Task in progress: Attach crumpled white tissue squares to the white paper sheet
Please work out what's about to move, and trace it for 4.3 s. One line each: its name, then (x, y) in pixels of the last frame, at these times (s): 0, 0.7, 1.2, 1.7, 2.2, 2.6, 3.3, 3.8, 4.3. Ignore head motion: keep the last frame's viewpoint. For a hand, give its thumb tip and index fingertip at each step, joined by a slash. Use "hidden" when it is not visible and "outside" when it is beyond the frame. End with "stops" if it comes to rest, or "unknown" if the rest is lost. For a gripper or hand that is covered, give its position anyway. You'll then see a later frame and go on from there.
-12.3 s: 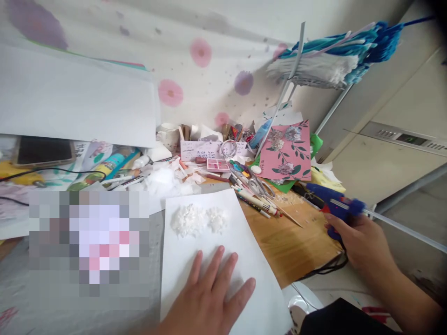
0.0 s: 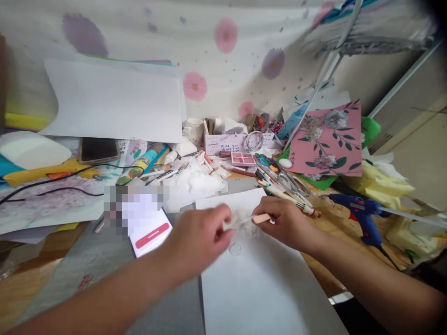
wooden craft stick: (262, 219) (264, 191) (261, 205) (255, 212) (253, 214) (243, 164) (205, 165) (218, 160) (226, 170)
left hand: (233, 239)/(231, 235) (227, 236)/(228, 247) (230, 242)/(231, 248) (232, 241)/(231, 248) (232, 240)/(233, 246) (229, 238)/(232, 245) (224, 232)/(230, 238) (201, 197)/(200, 191) (197, 192)/(199, 196)
right hand: (259, 223)/(257, 228) (258, 206)/(251, 212) (248, 214)/(248, 221) (244, 220)/(242, 232) (244, 219)/(244, 231) (241, 179)/(236, 186) (201, 178)/(203, 175) (210, 175)/(214, 176) (217, 183)/(223, 188)

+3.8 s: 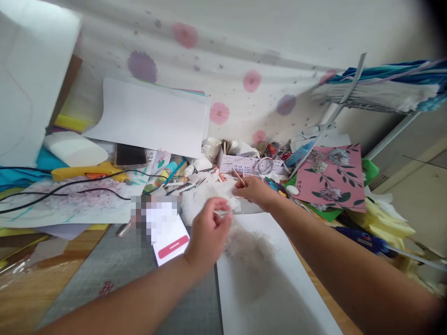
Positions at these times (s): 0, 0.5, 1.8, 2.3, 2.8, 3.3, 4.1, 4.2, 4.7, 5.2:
wooden craft stick: (240, 179) (247, 189) (307, 251) (268, 256) (276, 235) (265, 234) (259, 241) (257, 245) stops
white tissue square: (233, 197) (231, 201) (252, 271) (258, 284) (261, 255) (257, 254) (260, 254) (259, 256) stops
left hand: (229, 212)/(227, 206) (221, 206)/(221, 210) (240, 266)/(239, 275) (244, 277)/(247, 282) (257, 284)/(243, 260) (242, 258)/(239, 265) (245, 259)/(243, 267) (246, 259)/(241, 269) (244, 260)/(240, 263) (243, 263)/(242, 270)
right hand: (231, 192)/(233, 193) (238, 200)/(242, 206) (290, 250)/(292, 267) (261, 283)/(264, 285) (262, 258)/(268, 264) (259, 256)/(257, 258) (264, 261)/(255, 254) (263, 260)/(255, 257) (263, 259)/(263, 265) (265, 259)/(268, 265)

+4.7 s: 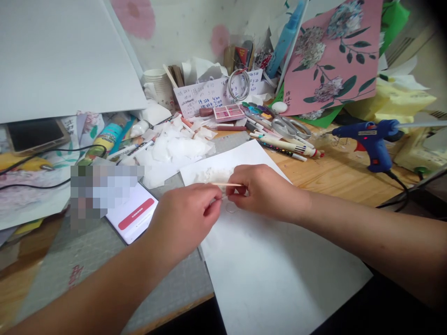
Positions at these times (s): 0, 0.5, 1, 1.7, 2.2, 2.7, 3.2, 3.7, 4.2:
wooden craft stick: (228, 184) (228, 185) (257, 151) (238, 168) (237, 163) (236, 167) (238, 170) (242, 166) (265, 151)
white tissue square: (226, 195) (227, 196) (234, 201) (233, 201) (235, 200) (235, 201) stops
left hand: (214, 203)/(213, 207) (214, 206)/(215, 213) (224, 206)/(228, 210) (224, 202)/(229, 204) (224, 202)/(229, 204) (221, 203)/(225, 205) (218, 203)/(221, 206) (206, 231)/(210, 230) (212, 221)/(207, 225)
right hand: (238, 195)/(238, 201) (241, 194)/(244, 198) (234, 150)/(238, 174) (229, 181)/(235, 193) (228, 178)/(234, 189) (228, 178)/(236, 188) (226, 182)/(232, 194) (228, 176)/(236, 188) (240, 159)/(247, 178)

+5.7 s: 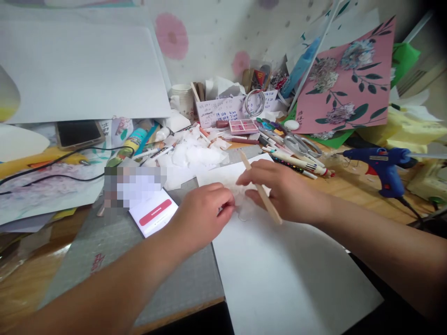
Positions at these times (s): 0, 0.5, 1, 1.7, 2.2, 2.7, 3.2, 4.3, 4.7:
wooden craft stick: (260, 187) (264, 167) (249, 176) (241, 180) (241, 178) (242, 181) (262, 182) (207, 151) hidden
left hand: (229, 205)/(231, 210) (235, 215)/(237, 221) (234, 212)/(238, 218) (233, 213)/(237, 218) (233, 211)/(237, 217) (234, 212)/(237, 216) (231, 211)/(233, 215) (242, 244)/(235, 242) (242, 242)/(238, 240)
right hand: (249, 190)/(240, 184) (246, 172)/(253, 179) (236, 182)/(244, 193) (233, 187)/(242, 197) (230, 183)/(241, 193) (233, 184)/(243, 194) (249, 184)/(258, 197) (202, 160)/(206, 158) (192, 155)/(196, 154)

